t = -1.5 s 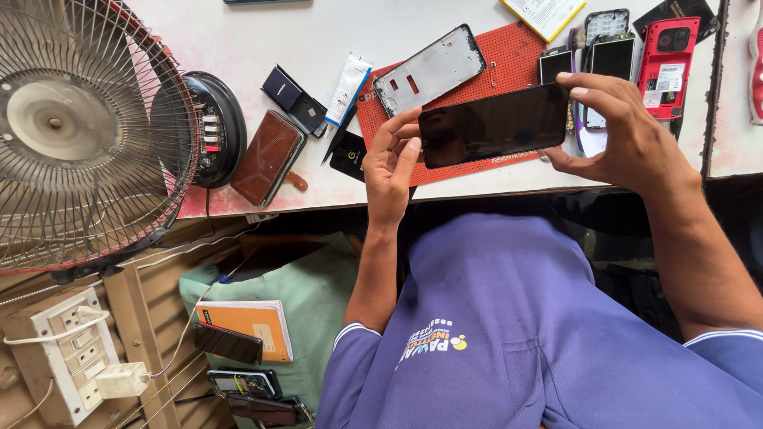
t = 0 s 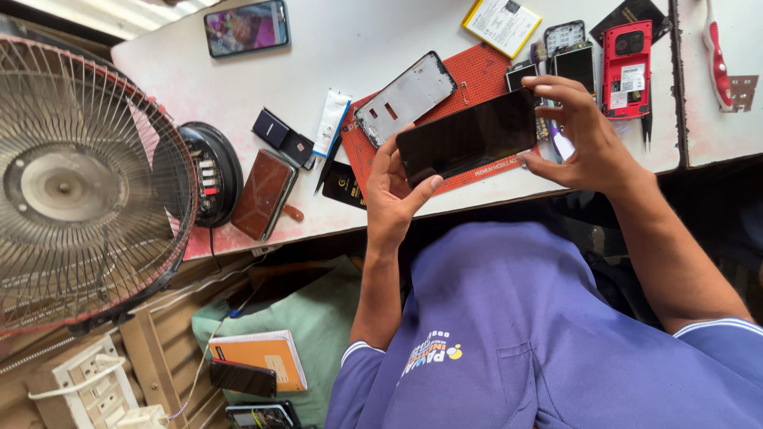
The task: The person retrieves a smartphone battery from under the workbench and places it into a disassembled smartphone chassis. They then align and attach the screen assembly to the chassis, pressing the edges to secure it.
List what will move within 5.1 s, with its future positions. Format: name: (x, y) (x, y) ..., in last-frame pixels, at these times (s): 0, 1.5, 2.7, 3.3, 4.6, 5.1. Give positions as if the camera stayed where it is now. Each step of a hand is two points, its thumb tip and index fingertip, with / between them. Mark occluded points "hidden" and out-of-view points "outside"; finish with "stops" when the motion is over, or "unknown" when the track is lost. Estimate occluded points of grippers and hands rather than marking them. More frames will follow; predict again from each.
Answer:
black phone screen assembly with orange flex cable: (467, 138) (491, 180) (441, 151) (472, 128) (435, 138) (443, 130)
left hand: (438, 178)/(410, 127) (469, 216)/(437, 146) (409, 178)/(361, 139) (453, 187)/(439, 153) (412, 213)/(398, 163) (410, 210)/(396, 158)
right hand: (520, 158)/(542, 91) (526, 190)/(507, 143) (497, 176)/(482, 151) (479, 169)/(482, 132) (438, 174)/(443, 137) (428, 173)/(449, 125)

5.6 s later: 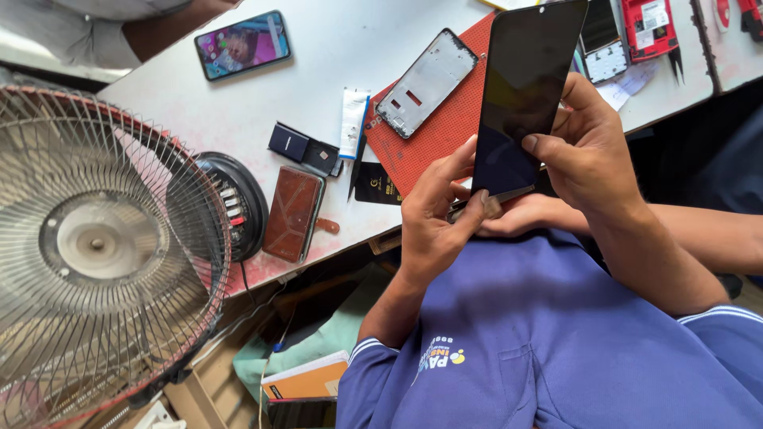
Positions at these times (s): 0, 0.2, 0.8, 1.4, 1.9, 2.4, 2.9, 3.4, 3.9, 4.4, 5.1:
black phone screen assembly with orange flex cable: (525, 98) (540, 101) (553, 103) (568, 98) (559, 104) (564, 111) (592, 111) (611, 114) (626, 119) (619, 114) (614, 129)
left hand: (484, 195)/(471, 137) (492, 198)/(483, 139) (502, 202)/(496, 140) (510, 201)/(506, 144) (508, 204)/(495, 145) (526, 213)/(509, 162) (550, 215)/(537, 162) (569, 221)/(557, 165) (573, 221)/(565, 169) (570, 222)/(561, 171) (555, 226)/(543, 176)
right hand: (526, 142)/(532, 92) (533, 143)/(544, 93) (526, 156)/(562, 106) (538, 155)/(578, 98) (543, 171)/(578, 92) (537, 180)/(583, 85) (566, 177)/(608, 85) (587, 178)/(626, 93) (593, 184)/(642, 97) (595, 173)/(631, 102) (608, 190)/(636, 123)

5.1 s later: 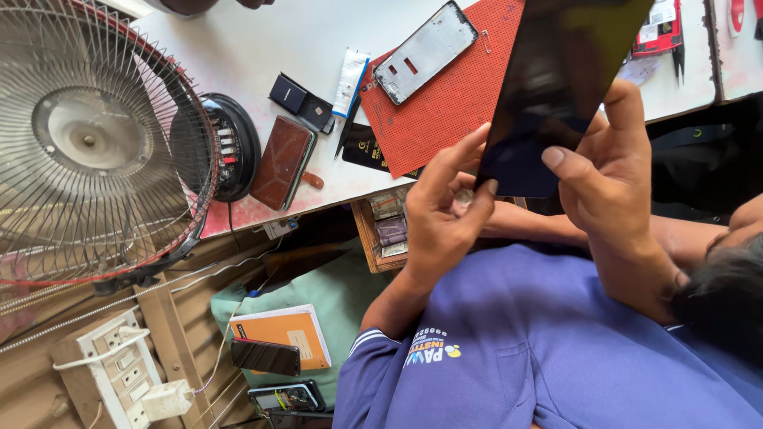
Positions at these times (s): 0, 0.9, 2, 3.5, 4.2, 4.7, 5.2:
black phone screen assembly with orange flex cable: (558, 89) (580, 128) (528, 134) (503, 294) (498, 295) (501, 294) (501, 288)
left hand: (495, 186)/(484, 129) (466, 183)/(469, 152) (461, 187)/(456, 151) (490, 302)/(488, 269) (488, 298)/(484, 265) (491, 300)/(490, 269) (489, 295)/(491, 264)
right hand: (547, 153)/(584, 88) (545, 175)/(619, 125) (522, 185)/(555, 125) (514, 287)/(496, 274) (509, 281)/(494, 269) (502, 273)/(494, 266) (501, 266)/(496, 262)

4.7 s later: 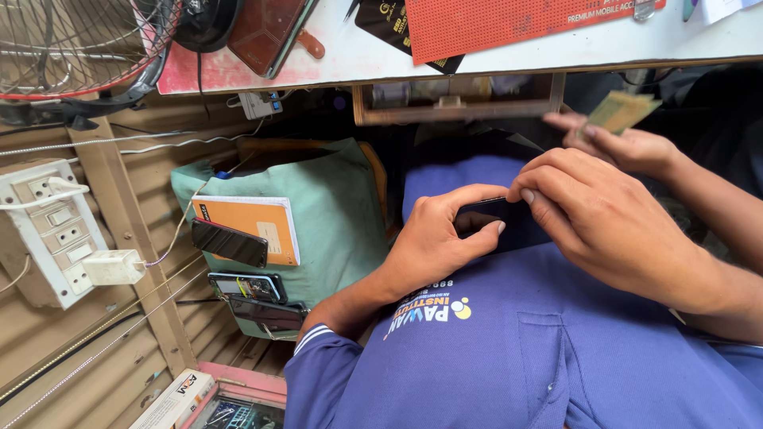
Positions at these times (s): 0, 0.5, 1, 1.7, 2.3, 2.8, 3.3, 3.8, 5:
black phone screen assembly with orange flex cable: (517, 224) (520, 218) (536, 181) outside outside outside outside outside outside
left hand: (502, 229)/(510, 194) (502, 223)/(513, 189) (491, 184)/(501, 163) outside outside outside (483, 11)/outside outside outside
right hand: (529, 200)/(521, 191) (532, 192)/(526, 186) (565, 160)/(557, 134) (557, 1)/outside outside outside (632, 1)/outside (620, 17)/outside outside

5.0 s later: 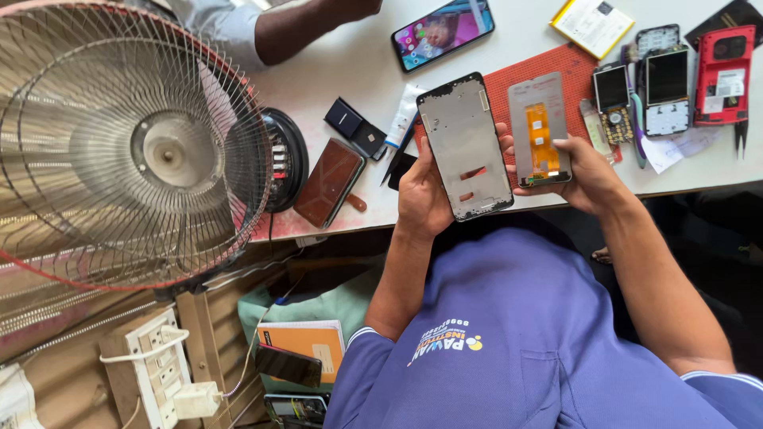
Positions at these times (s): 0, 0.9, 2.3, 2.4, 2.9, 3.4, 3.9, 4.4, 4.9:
black phone screen assembly with orange flex cable: (539, 130) hidden hidden hidden hidden hidden hidden (502, 146) (502, 146)
silver phone chassis with black rim: (465, 147) (500, 157) (509, 159) (508, 157) (510, 160) (516, 163) (501, 164) (453, 147) (461, 168)
left hand: (423, 135)/(482, 117) (453, 155)/(493, 148) (464, 155)/(504, 145) (465, 153)/(508, 149) (463, 154)/(512, 146) (467, 157)/(514, 151) (444, 154)/(522, 141) (406, 149)/(463, 120) (429, 151)/(471, 141)
right hand: (555, 143)/(521, 136) (495, 201)/(500, 159) (499, 198)/(502, 168) (498, 200)/(503, 167) (532, 172)/(534, 150) (535, 183)/(537, 167) (644, 173)/(649, 170) (526, 173)/(543, 142) (524, 166)/(531, 146)

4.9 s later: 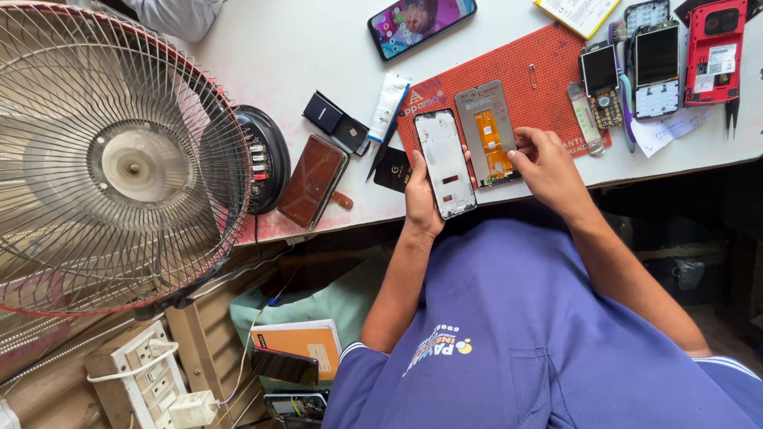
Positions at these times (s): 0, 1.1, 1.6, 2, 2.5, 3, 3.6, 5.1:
black phone screen assembly with orange flex cable: (489, 133) (612, 108) (562, 111) (541, 140) (541, 150) (540, 151) (556, 128) (570, 118)
silver phone chassis with black rim: (445, 163) (440, 125) (469, 124) (476, 126) (489, 121) (487, 119) (499, 133) (510, 143)
left hand: (413, 143)/(456, 131) (393, 126)/(448, 90) (437, 124)/(474, 96) (445, 126)/(469, 95) (459, 124)/(465, 85) (458, 122)/(463, 83) (476, 135)/(472, 91) (512, 147)/(498, 95)
right hand: (512, 153)/(518, 131) (660, 142)/(598, 107) (574, 184)/(581, 129) (546, 196)/(545, 145) (543, 204)/(548, 146) (544, 206)/(555, 144) (553, 191)/(583, 124) (550, 178)/(595, 112)

